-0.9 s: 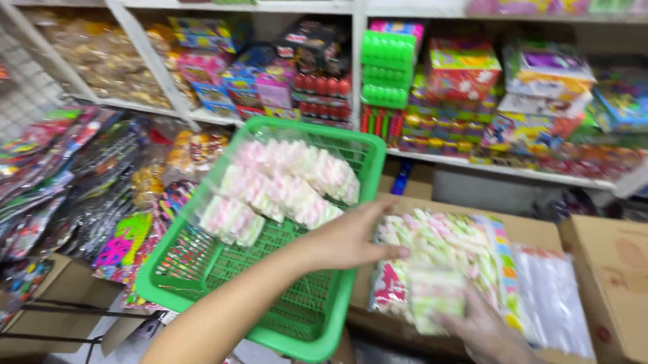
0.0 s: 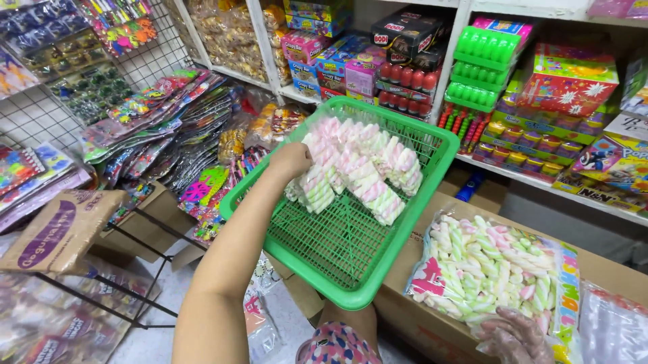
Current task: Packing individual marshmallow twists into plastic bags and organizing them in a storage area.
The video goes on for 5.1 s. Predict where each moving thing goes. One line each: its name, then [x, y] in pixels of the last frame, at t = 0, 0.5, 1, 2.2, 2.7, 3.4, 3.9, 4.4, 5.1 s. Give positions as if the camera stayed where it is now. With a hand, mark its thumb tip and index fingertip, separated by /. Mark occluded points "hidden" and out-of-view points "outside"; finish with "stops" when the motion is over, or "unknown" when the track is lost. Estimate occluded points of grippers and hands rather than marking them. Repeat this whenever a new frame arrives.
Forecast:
small clear plastic bag: hidden hidden hidden outside outside [406, 329] [452, 294] [475, 289] [474, 303]
pastel marshmallow twist: hidden hidden hidden hidden hidden hidden [519, 260] [535, 257] [498, 284]
left hand: [302, 164]/[304, 165] [309, 162]/[310, 160] [323, 251]/[320, 248] outside outside [397, 325]/[402, 325] [452, 276]/[456, 278] [476, 262]/[479, 258] [487, 284]/[489, 268]
right hand: [498, 335]/[499, 313] [504, 340]/[502, 317] outside outside outside [475, 257]/[480, 247] [509, 255]/[521, 246] [522, 263]/[531, 260] [505, 274]/[519, 268]

